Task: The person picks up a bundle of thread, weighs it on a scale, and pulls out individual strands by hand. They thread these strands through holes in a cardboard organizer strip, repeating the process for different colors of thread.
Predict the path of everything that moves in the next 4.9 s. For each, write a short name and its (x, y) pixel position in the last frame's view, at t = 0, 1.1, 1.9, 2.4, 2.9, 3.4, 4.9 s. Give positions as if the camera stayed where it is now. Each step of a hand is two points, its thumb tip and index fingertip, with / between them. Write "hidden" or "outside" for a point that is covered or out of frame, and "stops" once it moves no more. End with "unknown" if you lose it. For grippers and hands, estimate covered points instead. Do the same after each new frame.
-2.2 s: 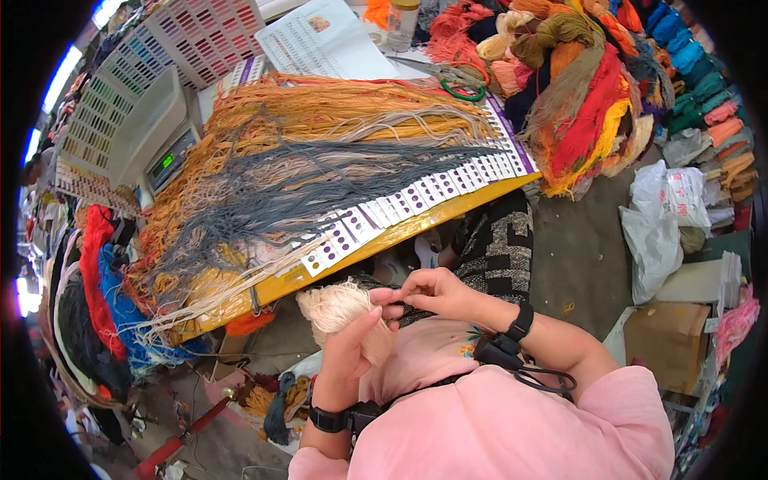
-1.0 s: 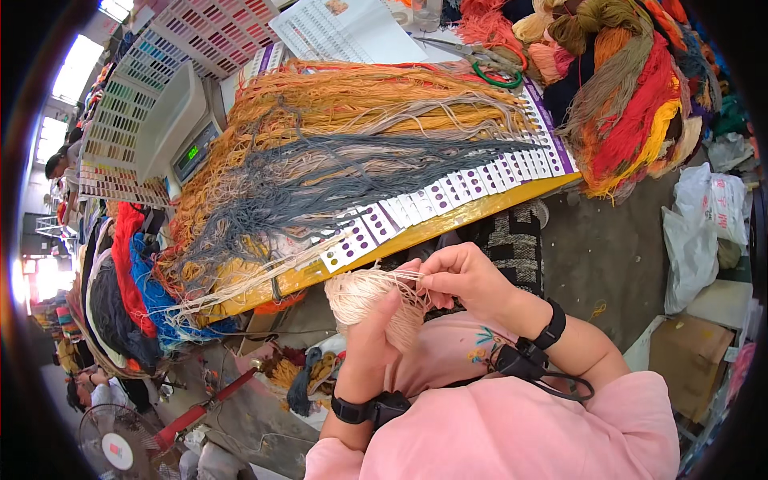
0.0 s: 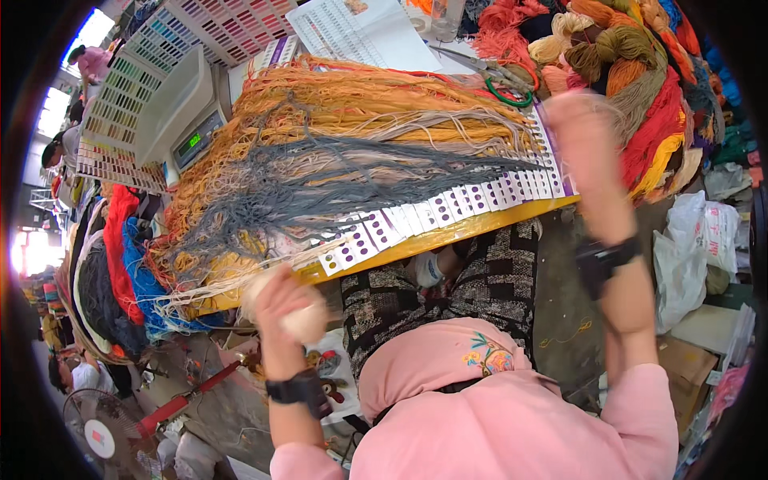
cream thread skein: (292, 310) (335, 254) (239, 315) (361, 286) (359, 285) (358, 284) (350, 253)
bunch of cream strands: (588, 114) (450, 179) (277, 256) (276, 257) (276, 257) (276, 257) hidden
bunch of cream strands: hidden hidden hidden hidden (396, 266) (387, 258) (463, 173)
left hand: (264, 280)/(276, 269) (350, 230)/(359, 225) (186, 290)/(193, 285) (354, 257)/(398, 248) (375, 266)/(395, 252) (373, 261)/(393, 252) (365, 227)/(373, 229)
right hand: (555, 114)/(549, 112) (405, 223)/(399, 219) (394, 243)/(391, 220) (390, 271)/(386, 273) (413, 267)/(405, 273) (404, 270)/(399, 269) (392, 235)/(402, 230)

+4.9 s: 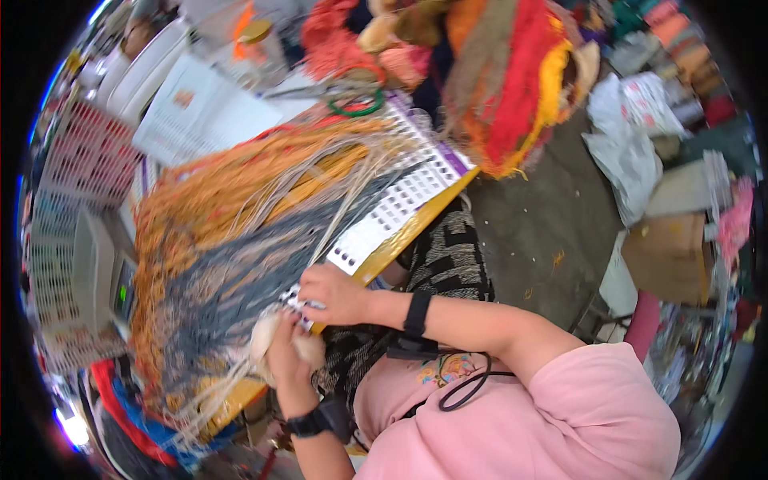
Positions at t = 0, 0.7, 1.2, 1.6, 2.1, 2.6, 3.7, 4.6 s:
cream thread skein: (286, 342) (251, 400) (304, 410) (310, 413) (308, 414) (305, 414) (311, 382) (315, 375)
bunch of cream strands: (340, 216) (229, 349) (230, 377) (230, 377) (230, 377) (230, 377) hidden hidden
bunch of cream strands: hidden hidden hidden hidden hidden hidden (315, 356) (323, 342)
left hand: (285, 313)/(293, 311) (153, 404)/(157, 394) (280, 395)/(288, 386) (297, 404)/(304, 399) unknown
right hand: (307, 313)/(313, 303) (302, 321)/(294, 302) (324, 309)/(311, 297) (337, 311)/(324, 302) (339, 311)/(327, 304) (340, 310)/(328, 304) (328, 355)/(328, 363) (336, 345)/(339, 350)

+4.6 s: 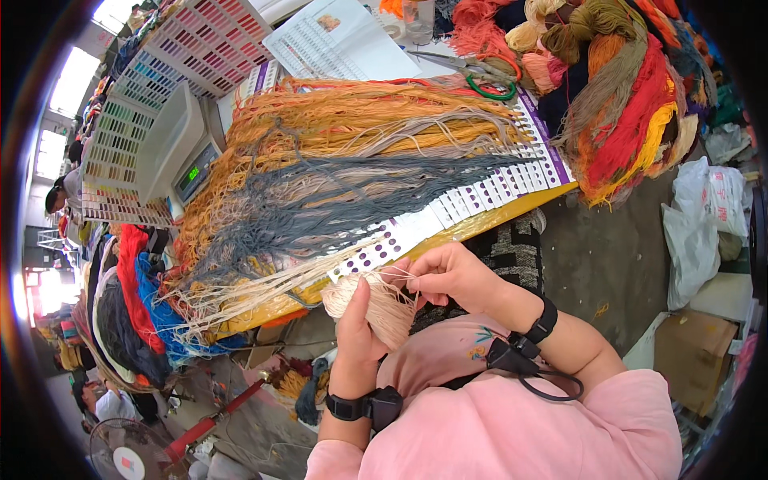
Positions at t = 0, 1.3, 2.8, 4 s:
cream thread skein: (374, 306) (325, 330) (357, 265) (353, 318)
bunch of cream strands: (398, 276) (430, 254) (454, 180) (294, 287)
left hand: (359, 277)/(400, 261) (268, 311)/(269, 309) (370, 242)/(379, 239) (360, 299)/(374, 292)
right hand: (411, 282)/(411, 288) (540, 176)/(534, 185) (409, 236)/(403, 231) (403, 246)/(399, 222)

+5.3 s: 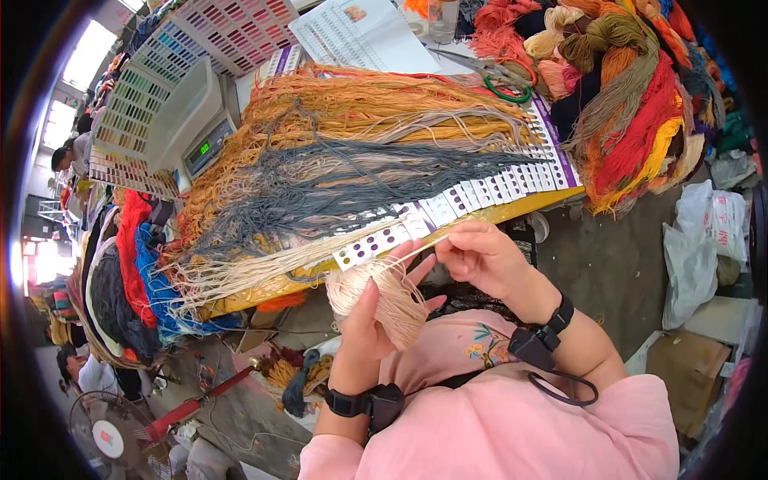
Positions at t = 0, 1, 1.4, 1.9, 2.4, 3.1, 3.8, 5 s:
cream thread skein: (382, 298) (391, 291) (385, 289) (286, 325) (374, 241) (369, 244) (296, 295) (391, 277)
bunch of cream strands: (418, 251) (414, 273) (421, 267) (594, 133) (493, 156) (491, 162) (315, 238) hidden
left hand: (367, 274)/(409, 242) (372, 266)/(423, 246) (396, 273)/(422, 251) (212, 331)/(215, 315) (428, 222)/(430, 229) (385, 217)/(391, 205) (290, 274)/(310, 263) (369, 242)/(420, 236)
right hand: (456, 235)/(445, 245) (423, 287)/(417, 289) (440, 279)/(433, 279) (688, 125)/(686, 123) (438, 214)/(442, 209) (430, 222)/(429, 213) (427, 230)/(427, 208) (433, 259)/(426, 266)

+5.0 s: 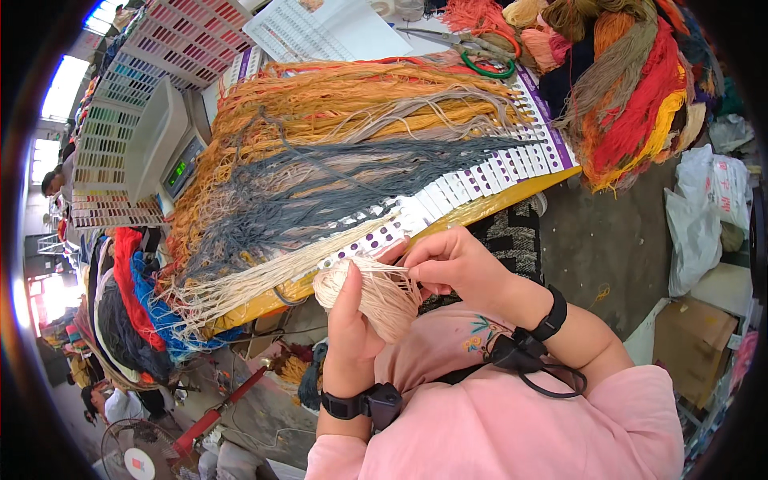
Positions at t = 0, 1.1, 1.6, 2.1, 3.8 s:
cream thread skein: (372, 295) (366, 291) (364, 286) (294, 324) (249, 310)
bunch of cream strands: (391, 271) (397, 265) (398, 259) (577, 99) (290, 242)
left hand: (345, 263)/(400, 246) (395, 274)/(399, 255) (379, 261)/(392, 255) (261, 304)/(267, 294) (185, 294)/(185, 278)
right hand: (415, 273)/(408, 281) (419, 274)/(418, 278) (426, 266)/(422, 270) (595, 73)/(587, 64) (405, 229)/(403, 205)

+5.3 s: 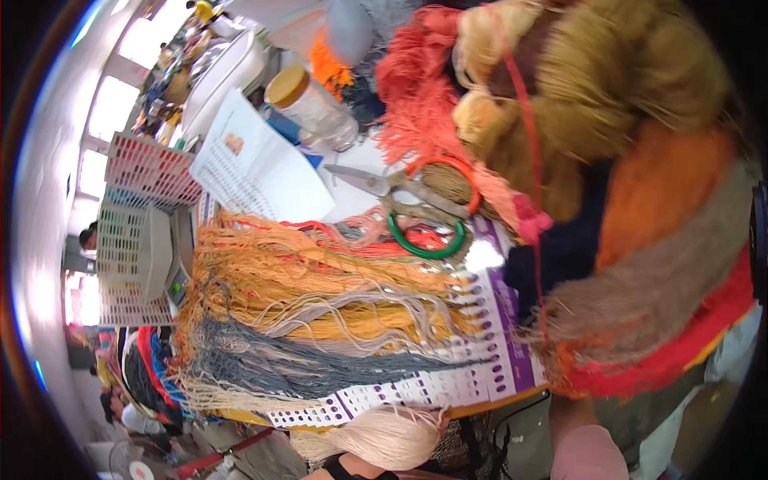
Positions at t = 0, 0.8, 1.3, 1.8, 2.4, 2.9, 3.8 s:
cream thread skein: (382, 437) (388, 437) (388, 438) (391, 438) (393, 426) (231, 469) (280, 469)
left hand: (413, 413)/(430, 406) (431, 428)/(447, 423) (436, 430)/(446, 421) (414, 419)/(436, 414) (441, 412)/(428, 413) (174, 455)/(180, 459) (268, 458)/(310, 441)
right hand: (550, 338)/(558, 332) (552, 349)/(561, 342) (550, 350)/(559, 342) (552, 352)/(561, 344) (550, 358)/(560, 347) (538, 409)/(540, 406) (314, 472)/(316, 468)

